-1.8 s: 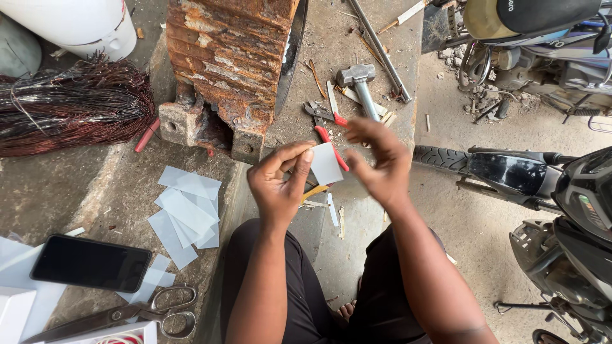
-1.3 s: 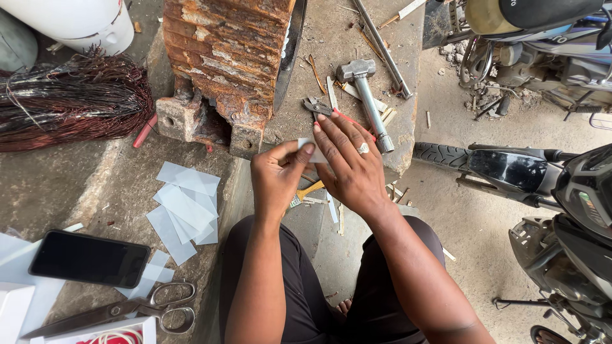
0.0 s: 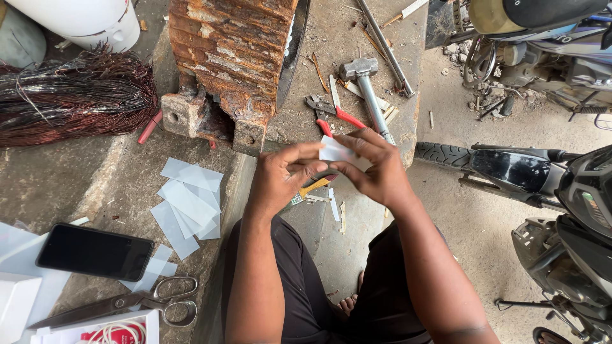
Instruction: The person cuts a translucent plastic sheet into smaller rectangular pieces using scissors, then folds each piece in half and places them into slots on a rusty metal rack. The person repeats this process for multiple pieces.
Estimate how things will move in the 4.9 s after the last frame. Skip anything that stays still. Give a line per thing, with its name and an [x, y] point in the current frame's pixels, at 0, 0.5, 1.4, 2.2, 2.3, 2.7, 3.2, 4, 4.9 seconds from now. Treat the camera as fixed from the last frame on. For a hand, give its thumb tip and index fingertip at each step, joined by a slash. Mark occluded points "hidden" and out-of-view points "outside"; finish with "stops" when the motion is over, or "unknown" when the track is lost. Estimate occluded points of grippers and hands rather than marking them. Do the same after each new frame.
translucent plastic piece: [337, 151] [335, 153] [338, 156] [334, 154] [333, 157] [329, 163] [337, 153] [332, 153] [304, 78]
left hand: [323, 163]/[320, 143] [323, 147]/[323, 145] [316, 154]/[317, 146] [318, 151]/[319, 145] [319, 152]/[320, 149] [315, 157]/[315, 153] [320, 159]/[321, 143] [315, 151]/[319, 145] [320, 137]/[320, 132]
right hand: [334, 169]/[336, 139] [330, 168]/[332, 142] [335, 170]/[334, 146] [332, 167]/[327, 145] [329, 169]/[325, 147] [330, 178]/[322, 152] [335, 165]/[333, 144] [333, 165]/[326, 147] [303, 84]/[303, 70]

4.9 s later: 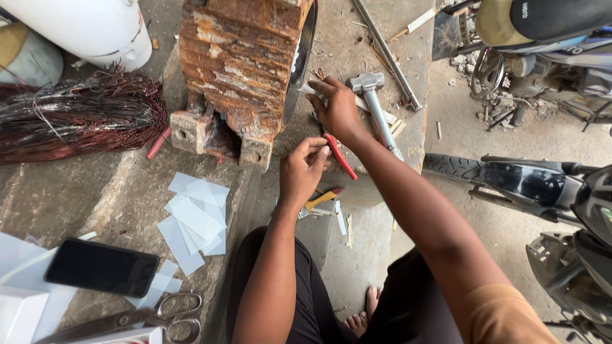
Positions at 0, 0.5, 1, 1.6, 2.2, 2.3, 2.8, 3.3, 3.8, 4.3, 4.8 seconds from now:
translucent plastic piece: [310, 88] [294, 73] [296, 76] hidden hidden hidden hidden hidden hidden hidden hidden
left hand: [326, 148]/[326, 142] [326, 139]/[324, 136] [324, 138]/[323, 136] [325, 139]/[325, 138] [322, 139]/[321, 138] [322, 139]/[320, 139] [322, 137]/[320, 136] [321, 136]/[320, 137] [321, 138]/[319, 137] [309, 134]/[302, 122] [314, 129]/[287, 98]
right hand: [309, 94]/[310, 80] [296, 79]/[294, 69] [298, 81]/[296, 73] [293, 76]/[297, 75] [296, 83]/[296, 79] [293, 81]/[295, 79] [294, 81]/[297, 79] [297, 80]/[297, 77] [296, 77]/[300, 77] [295, 82]/[295, 75] [293, 84]/[294, 78]

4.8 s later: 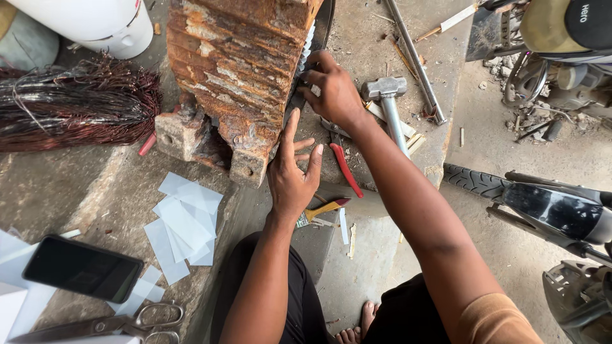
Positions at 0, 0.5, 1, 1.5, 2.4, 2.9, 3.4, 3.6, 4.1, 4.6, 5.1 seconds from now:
translucent plastic piece: [190, 192] [190, 192] [190, 192] [190, 192] [190, 192] [190, 192] [190, 192] [218, 205] [339, 232] [354, 247] [351, 251]
left hand: [322, 145]/[295, 111] [303, 110]/[294, 80] [300, 87]/[293, 33] [287, 81]/[281, 32] [232, 84]/[227, 52] [382, 219]/[385, 200] [381, 199]/[385, 182] [376, 199]/[378, 181] [320, 187]/[341, 172] [353, 194]/[356, 182] [349, 189]/[351, 180]
right hand: [306, 89]/[307, 82] [308, 80]/[308, 73] [305, 78]/[309, 75] [304, 77]/[305, 73] [319, 65]/[318, 62] [270, 176]/[257, 173] [252, 196]/[254, 168] [244, 204]/[245, 190] [344, 213]/[348, 198] [370, 192]/[369, 184] [362, 197]/[359, 189]

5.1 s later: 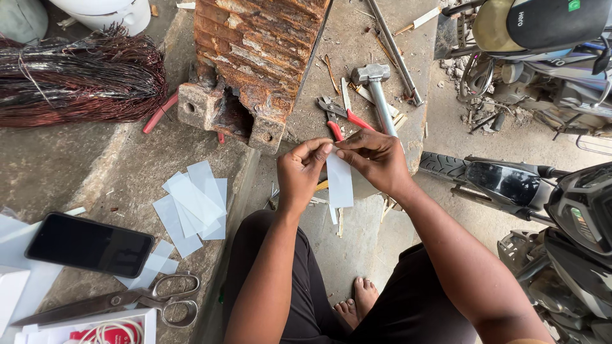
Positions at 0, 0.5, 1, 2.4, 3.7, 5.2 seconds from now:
translucent plastic piece: [339, 177] [340, 170] [341, 170] [317, 156] [320, 151] [320, 144]
left hand: [330, 147]/[332, 140] [332, 147]/[330, 138] [330, 149]/[329, 138] [319, 144]/[317, 137] [319, 144]/[321, 137] [326, 145]/[323, 145]
right hand: [342, 154]/[339, 147] [342, 147]/[340, 141] [339, 145]/[338, 141] [326, 143]/[325, 138] [328, 144]/[331, 139] [331, 145]/[336, 138]

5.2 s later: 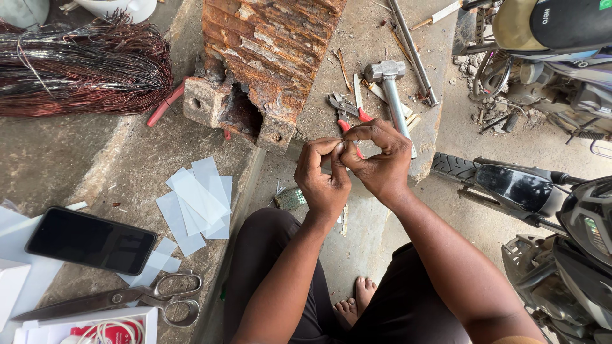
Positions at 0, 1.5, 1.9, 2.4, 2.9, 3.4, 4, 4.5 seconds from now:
translucent plastic piece: [343, 150] [346, 157] [344, 165] [385, 163] [358, 164] [338, 160] [340, 160] [343, 158]
left hand: [339, 145]/[337, 145] [333, 151]/[333, 144] [335, 150]/[333, 141] [335, 152]/[335, 146] [343, 150]/[343, 142] [329, 157]/[328, 144] [315, 155]/[314, 142] [331, 150]/[330, 142]
right hand: [345, 145]/[351, 138] [343, 145]/[346, 140] [345, 152]/[342, 144] [393, 134]/[394, 132] [355, 153]/[357, 144] [344, 161]/[338, 151] [351, 155]/[351, 148] [343, 150]/[344, 143]

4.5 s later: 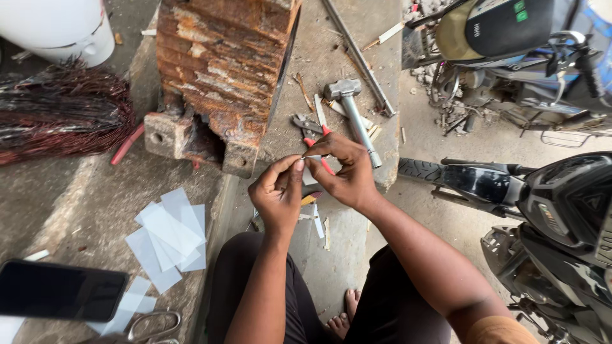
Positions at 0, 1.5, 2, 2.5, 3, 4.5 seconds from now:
translucent plastic piece: [313, 170] [293, 183] [300, 179] [311, 163] [303, 172] [313, 172]
left hand: [300, 163]/[299, 157] [280, 168]/[275, 162] [281, 172]/[274, 157] [296, 167]/[293, 160] [296, 167]/[291, 152] [299, 171]/[295, 159]
right hand: [311, 162]/[312, 156] [292, 169]/[290, 165] [307, 157]/[306, 154] [306, 163]/[306, 149] [306, 169]/[302, 158] [310, 164]/[311, 158]

